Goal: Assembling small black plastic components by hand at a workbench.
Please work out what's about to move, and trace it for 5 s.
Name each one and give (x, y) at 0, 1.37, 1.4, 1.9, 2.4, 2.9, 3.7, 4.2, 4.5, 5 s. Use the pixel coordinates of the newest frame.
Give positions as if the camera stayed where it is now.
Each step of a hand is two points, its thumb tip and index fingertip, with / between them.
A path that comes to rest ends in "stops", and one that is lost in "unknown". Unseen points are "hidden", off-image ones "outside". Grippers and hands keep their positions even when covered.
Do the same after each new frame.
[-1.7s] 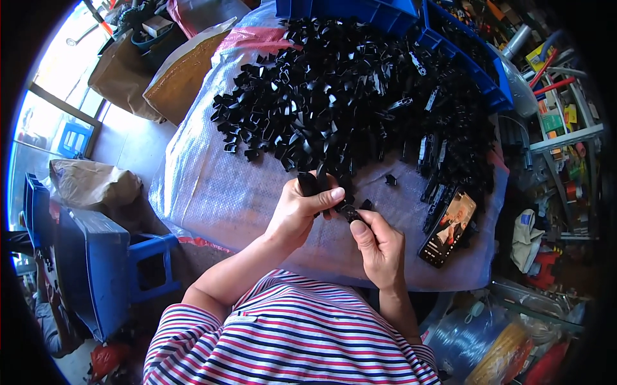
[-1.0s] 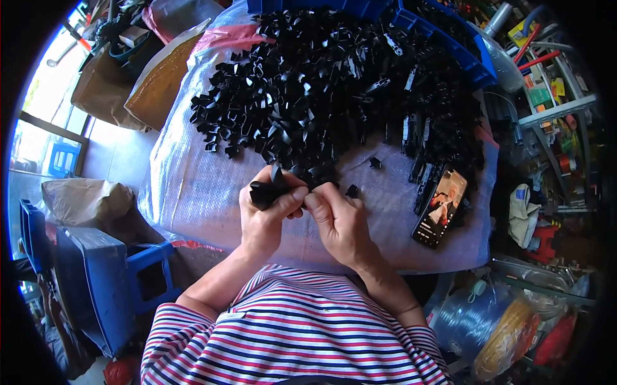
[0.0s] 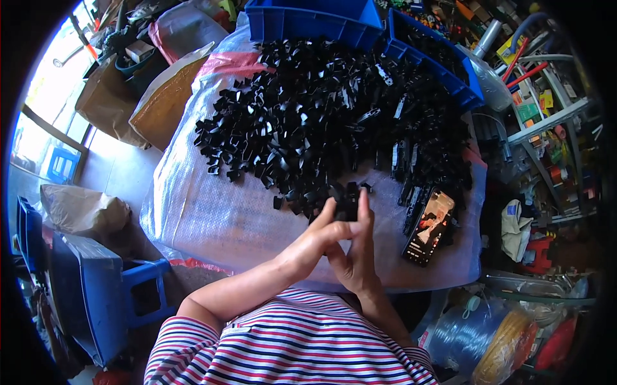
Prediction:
long black plastic clip: hidden hidden hidden (321, 230) (341, 223) (324, 222) (289, 219) (280, 208) (286, 209) (289, 203)
long black plastic clip: hidden hidden hidden hidden hidden hidden (370, 212) (329, 234) (335, 229) (338, 228)
left hand: (354, 223)/(348, 200) (282, 221)/(290, 210) (280, 221)/(288, 213) (307, 225)/(308, 205) (306, 202)/(314, 206) (311, 204)/(316, 206) (285, 215)/(291, 204) (302, 219)/(310, 208) (311, 215)/(312, 216) (314, 209)/(317, 209)
right hand: (322, 238)/(363, 194) (369, 159)/(377, 149) (367, 163)/(374, 152) (304, 235)/(312, 209) (335, 230)/(339, 215) (331, 231)/(332, 227) (363, 214)/(372, 201) (318, 243)/(324, 221) (326, 235)/(331, 217) (340, 235)/(340, 220)

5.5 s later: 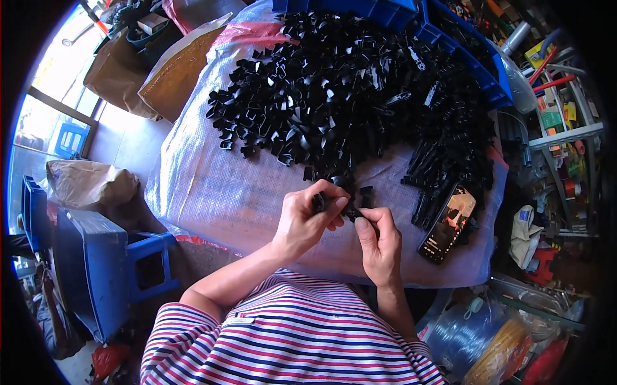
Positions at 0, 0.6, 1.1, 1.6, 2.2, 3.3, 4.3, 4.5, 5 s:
bunch of black plastic clips: hidden (280, 186) (280, 172) (315, 187) (319, 188) (260, 169) (308, 195) (310, 197) (319, 194)
long black plastic clip: hidden hidden hidden hidden hidden (385, 189) (348, 217) (362, 215) (365, 221)
left hand: (342, 200)/(343, 201) (307, 197)/(313, 182) (277, 169)/(283, 158) (341, 203)/(343, 197) (352, 199)/(350, 194) (290, 174)/(287, 167) (330, 213)/(334, 197) (339, 210)/(341, 200) (345, 198)/(348, 197)
right hand: (357, 219)/(360, 213) (411, 186)/(411, 171) (363, 213)/(367, 201) (338, 221)/(353, 200) (370, 228)/(371, 218) (383, 196)/(390, 179) (345, 218)/(350, 206) (353, 213)/(358, 202) (355, 218)/(362, 206)

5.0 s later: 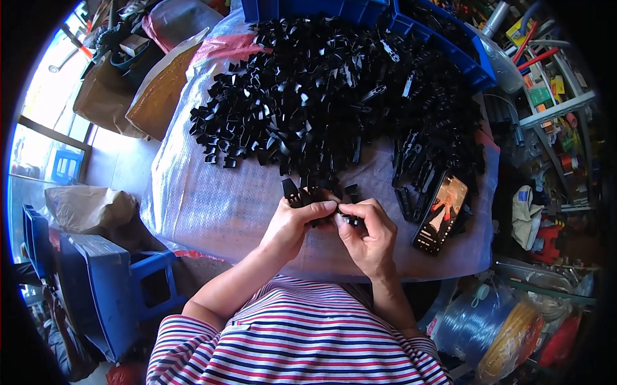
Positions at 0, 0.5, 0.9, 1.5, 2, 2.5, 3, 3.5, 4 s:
bunch of black plastic clips: (302, 197) (297, 196) (292, 203) (299, 199) (360, 195) hidden hidden hidden hidden
long black plastic clip: hidden hidden hidden hidden hidden hidden hidden (378, 174) (345, 203)
left hand: (328, 199)/(331, 197) (322, 194)/(330, 194) (325, 198)/(328, 193) (321, 203)/(328, 191) (361, 217)/(353, 179) (279, 165)/(290, 156) (302, 197)/(310, 181) (296, 186)/(297, 172) (312, 173)/(324, 183)
right hand: (340, 218)/(346, 205) (348, 225)/(351, 214) (343, 221)/(346, 218) (311, 230)/(325, 190) (334, 218)/(355, 177) outside (356, 159)/(359, 139) (368, 178)/(372, 164) (343, 208)/(346, 193)

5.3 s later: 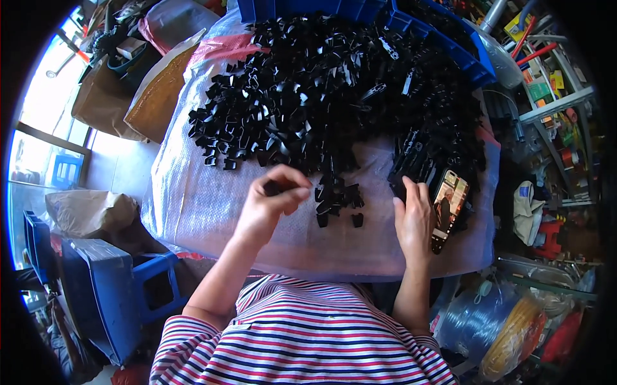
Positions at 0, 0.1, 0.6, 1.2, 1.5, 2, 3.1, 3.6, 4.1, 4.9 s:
long black plastic clip: (277, 188) (308, 219) (302, 211) (295, 199) (297, 190) (303, 195) hidden hidden hidden hidden
long black plastic clip: hidden (403, 191) (350, 223) (342, 219) (367, 211) (349, 212) hidden hidden hidden hidden
bunch of black plastic clips: hidden hidden hidden hidden hidden hidden (296, 221) (324, 228) (297, 204) (294, 195)
long black plastic clip: hidden hidden hidden hidden hidden hidden (387, 196) (370, 211) (343, 218) (344, 212)
left hand: (304, 192)/(302, 185) (323, 217)/(317, 203) (311, 215)/(314, 208) (327, 202)/(329, 199) (325, 186)/(328, 190) (331, 192)/(337, 192) (320, 223)/(321, 212) (314, 226)/(328, 203) (317, 207)/(328, 201) (325, 192)/(326, 189)
right hand: (401, 201)/(410, 182) (397, 190)/(407, 175) (347, 225)/(353, 217) (334, 221)/(340, 201) (358, 216)/(363, 198) (356, 220)/(355, 213) (378, 199)/(388, 181) (361, 213)/(378, 205) (327, 224)/(338, 199) (349, 222)/(351, 213)

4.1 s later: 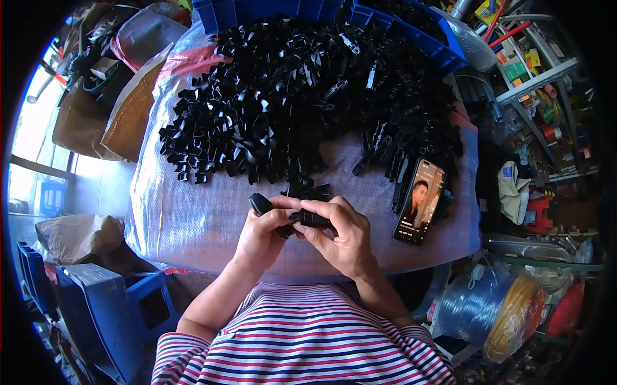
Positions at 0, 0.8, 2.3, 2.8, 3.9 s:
bunch of black plastic clips: (268, 211) (265, 201) (280, 206) (250, 196) (257, 203)
long black plastic clip: hidden hidden (323, 198) (295, 204) (313, 198)
left hand: (288, 211)/(298, 204) (294, 195)/(296, 192) (282, 205)/(282, 195) (273, 193)/(275, 184) (291, 207)/(285, 201)
right hand: (300, 227)/(307, 201) (322, 223)/(324, 214) (326, 207)/(332, 194) (287, 212)/(287, 186) (300, 207)/(296, 201)

